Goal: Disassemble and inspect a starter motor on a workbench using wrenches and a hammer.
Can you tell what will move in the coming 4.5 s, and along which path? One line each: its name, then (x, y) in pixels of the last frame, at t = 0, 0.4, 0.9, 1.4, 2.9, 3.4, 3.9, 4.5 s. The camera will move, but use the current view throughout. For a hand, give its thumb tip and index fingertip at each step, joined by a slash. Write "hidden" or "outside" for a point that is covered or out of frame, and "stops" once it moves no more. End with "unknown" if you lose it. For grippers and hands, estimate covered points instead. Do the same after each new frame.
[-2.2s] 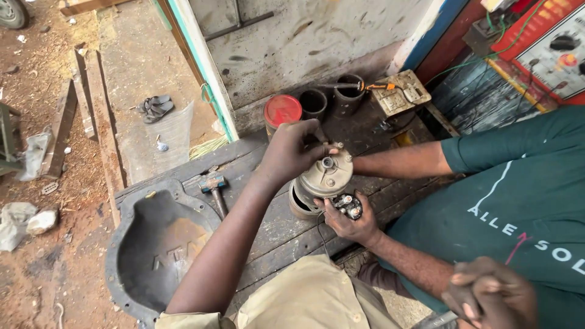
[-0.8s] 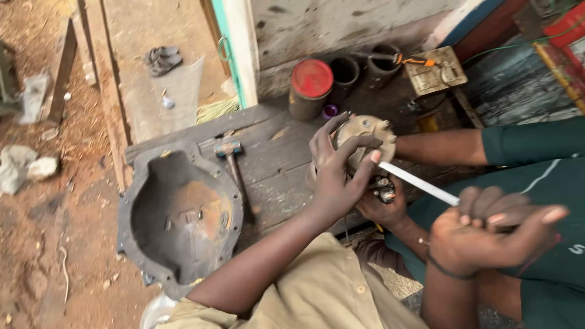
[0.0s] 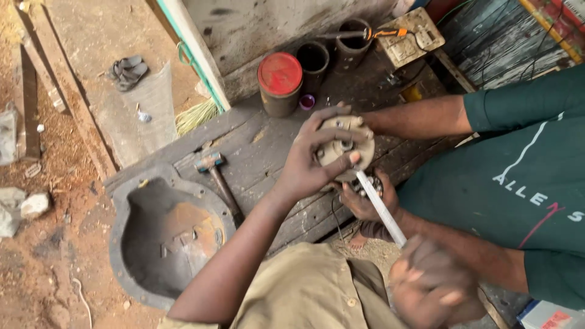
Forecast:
silver ring wrench: (393, 228) (406, 234) (421, 228) (412, 142) (425, 164) (427, 177) (436, 159) (380, 176)
left hand: (357, 161)/(361, 137) (353, 166)/(356, 151) (358, 158)/(359, 145) (352, 167)/(356, 155) (349, 196)/(349, 180) (349, 167)/(335, 134) (362, 171)/(353, 128) (361, 177)/(351, 132)
right hand: (473, 287)/(431, 278) (490, 266)/(457, 276) (521, 248)/(489, 262) (500, 52)/(471, 96) (529, 139)/(502, 150) (541, 155)/(495, 172) (550, 109)/(503, 137) (198, 120)/(238, 127)

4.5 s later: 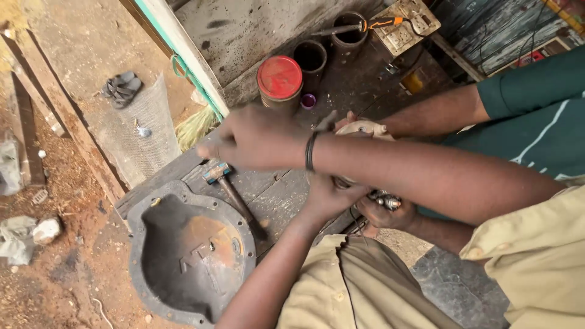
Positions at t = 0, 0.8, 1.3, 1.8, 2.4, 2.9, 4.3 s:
silver ring wrench: (395, 179) (319, 212) (316, 211) (328, 213) (361, 245) (453, 189) (457, 190)
left hand: (376, 182)/(361, 138) (378, 184)/(365, 168) (386, 190)/(375, 174) (383, 190)/(379, 170) (379, 186)/(376, 172) (383, 193)/(371, 177) (380, 172)/(371, 171)
right hand: (208, 141)/(247, 144) (233, 281)/(268, 260) (247, 269)/(257, 249) (237, 273)/(261, 254) outside/(344, 320) outside/(523, 214) outside/(536, 196)

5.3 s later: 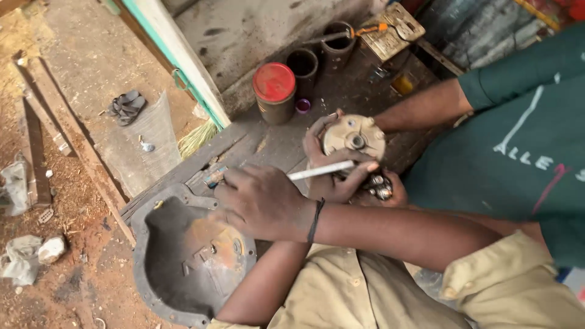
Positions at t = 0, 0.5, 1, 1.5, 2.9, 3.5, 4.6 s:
silver ring wrench: (292, 176) (309, 201) (367, 228) (436, 171) (330, 123) (348, 234) (346, 96)
left hand: (372, 169)/(364, 159) (377, 175)/(365, 156) (373, 167)/(362, 149) (377, 173)/(368, 156) (367, 166)/(343, 135) (370, 177)/(370, 166) (378, 161)/(342, 118)
right hand: (215, 226)/(228, 203) (235, 267)/(267, 248) (334, 328)/(378, 298) (551, 150)/(504, 184) (241, 68)/(278, 87) outside/(355, 311) (318, 5)/(313, 54)

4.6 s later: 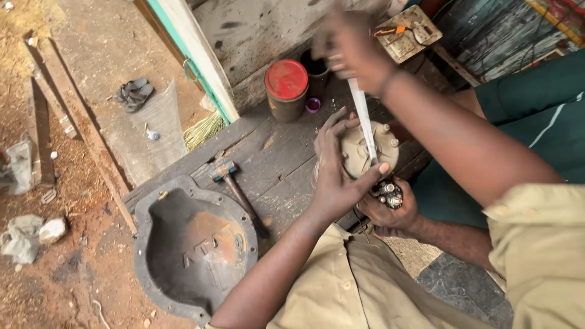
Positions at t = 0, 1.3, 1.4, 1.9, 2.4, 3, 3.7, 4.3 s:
silver ring wrench: (357, 99) (447, 213) (454, 191) (369, 90) (344, 232) (430, 127) (414, 239) hidden
left hand: (387, 168)/(353, 121) (385, 176)/(381, 158) (385, 173)/(379, 155) (381, 167)/(359, 131) (384, 184)/(381, 165) (384, 173)/(371, 157) (385, 180)/(378, 163) (385, 182)/(371, 157)
right hand: (335, 5)/(326, 54) (581, 244)/(527, 256) outside/(538, 213) (351, 5)/(342, 21) (295, 327)/(300, 323) (520, 65)/(488, 75) (447, 225)/(461, 213) (248, 179)/(242, 174)

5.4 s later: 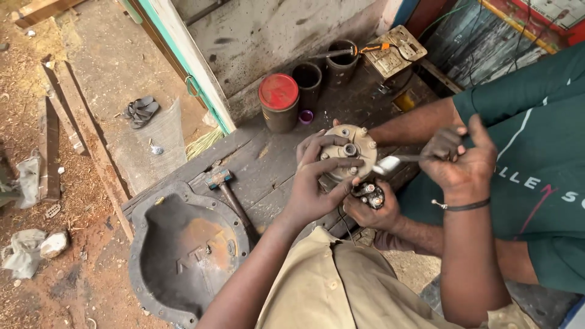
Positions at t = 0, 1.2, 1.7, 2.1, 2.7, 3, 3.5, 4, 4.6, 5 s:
silver ring wrench: (418, 158) (423, 186) (434, 168) (425, 167) (432, 157) (432, 143) (323, 104) (379, 126) (445, 151) (455, 191)
short metal screw: (354, 170) hidden (190, 271) hidden hidden hidden hidden hidden hidden hidden
left hand: (354, 181)/(358, 162) (298, 161)/(292, 152) (200, 265)/(192, 259) (267, 180)/(262, 172) (361, 127)/(349, 129) (360, 125)/(349, 128) (375, 139)/(347, 124) (347, 165)/(347, 142) (365, 159)/(370, 132) (376, 154)/(372, 127)
right hand: (493, 114)/(472, 132) (509, 148)/(487, 171) (544, 167)/(509, 185) (537, 179)/(492, 195) (538, 138)/(495, 167) (525, 91)/(498, 118) (263, 58)/(270, 87) (269, 230)/(271, 219) (570, 149)/(514, 172) (575, 182)/(524, 200)

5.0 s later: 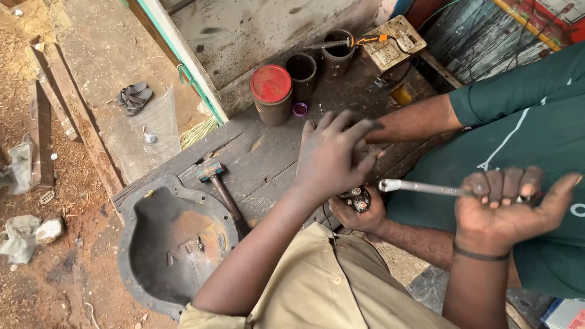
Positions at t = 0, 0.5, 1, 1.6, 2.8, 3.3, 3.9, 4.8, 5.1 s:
silver ring wrench: (452, 191) (431, 206) (427, 207) (430, 219) (421, 216) (466, 217) (416, 155) (385, 193) (343, 232)
left hand: (369, 155)/(365, 127) (376, 148)/(365, 116) (380, 146)/(375, 124) (380, 153)/(377, 127) (379, 154)/(375, 132) (377, 148)/(376, 132) (220, 195)/(212, 188) (197, 250)/(191, 238) (283, 261)/(294, 246)
right hand: (579, 186)/(523, 204) (537, 179)/(494, 205) (520, 170)/(487, 201) (515, 174)/(488, 208) (500, 168)/(476, 203) (574, 180)/(520, 197) (394, 156)/(394, 142) (354, 186)/(359, 173) (275, 270)/(277, 251)

